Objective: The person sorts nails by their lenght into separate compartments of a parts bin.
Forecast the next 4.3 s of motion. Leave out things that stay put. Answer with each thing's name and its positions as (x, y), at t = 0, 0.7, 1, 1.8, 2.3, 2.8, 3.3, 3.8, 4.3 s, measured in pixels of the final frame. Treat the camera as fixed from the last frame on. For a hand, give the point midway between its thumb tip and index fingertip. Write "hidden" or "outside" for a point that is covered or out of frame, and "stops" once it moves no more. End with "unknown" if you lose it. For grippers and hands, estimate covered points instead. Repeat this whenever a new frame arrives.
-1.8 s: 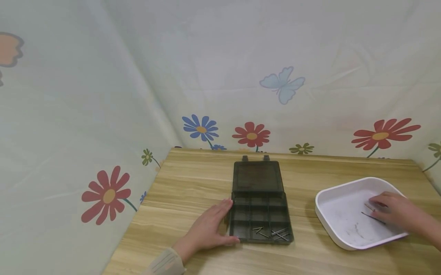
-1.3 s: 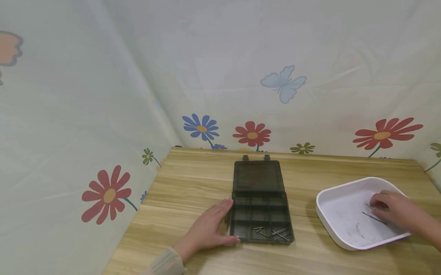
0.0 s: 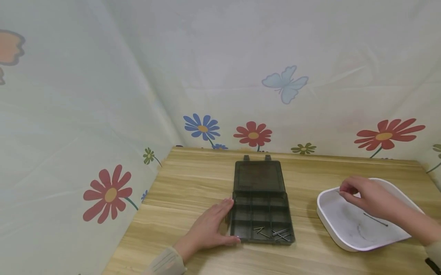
short silver nail: (340, 192) (281, 210) (267, 218) (260, 227) stops
right hand: (332, 194) (278, 209) (264, 216) (258, 224) (271, 216) (301, 206) (328, 203) (349, 203) (357, 208)

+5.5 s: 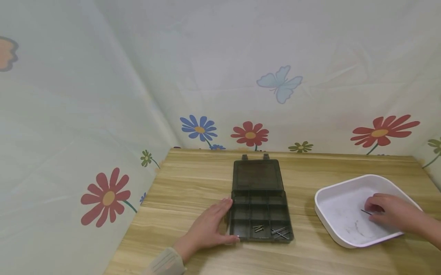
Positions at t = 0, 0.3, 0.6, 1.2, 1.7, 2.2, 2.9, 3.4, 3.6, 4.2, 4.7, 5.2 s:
long dark nail: (371, 215) (370, 214) (370, 214) (365, 206) (338, 196) (304, 203) (280, 226) (282, 231) (282, 232) hidden hidden hidden
right hand: (359, 213) (359, 212) (360, 211) (356, 204) (329, 195) (295, 201) (273, 218) (275, 222) (275, 223) (275, 209) (275, 191) (272, 181)

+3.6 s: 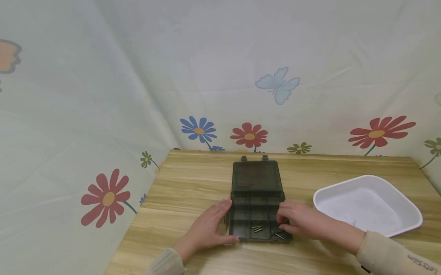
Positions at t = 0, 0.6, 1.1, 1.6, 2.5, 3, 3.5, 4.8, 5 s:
left hand: (230, 217) (230, 217) (229, 205) (228, 186) (231, 180) (232, 181) (233, 180) (227, 176) (227, 179)
right hand: (274, 223) (274, 209) (274, 191) (271, 182) (274, 181) (273, 181) (272, 180) (279, 173) (281, 176)

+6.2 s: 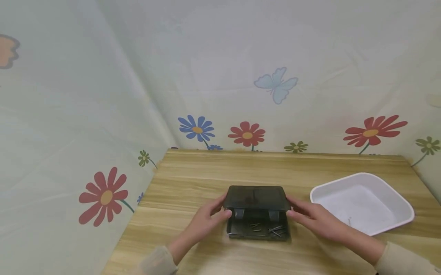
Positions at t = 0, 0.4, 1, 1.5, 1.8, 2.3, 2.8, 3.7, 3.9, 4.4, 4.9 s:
dark translucent parts bin lid: (256, 198) (257, 204) (257, 210) stops
left hand: (225, 200) (226, 206) (227, 213) (229, 214) (230, 214) (235, 217) stops
right hand: (281, 202) (280, 209) (278, 218) (276, 222) (273, 221) (261, 224) stops

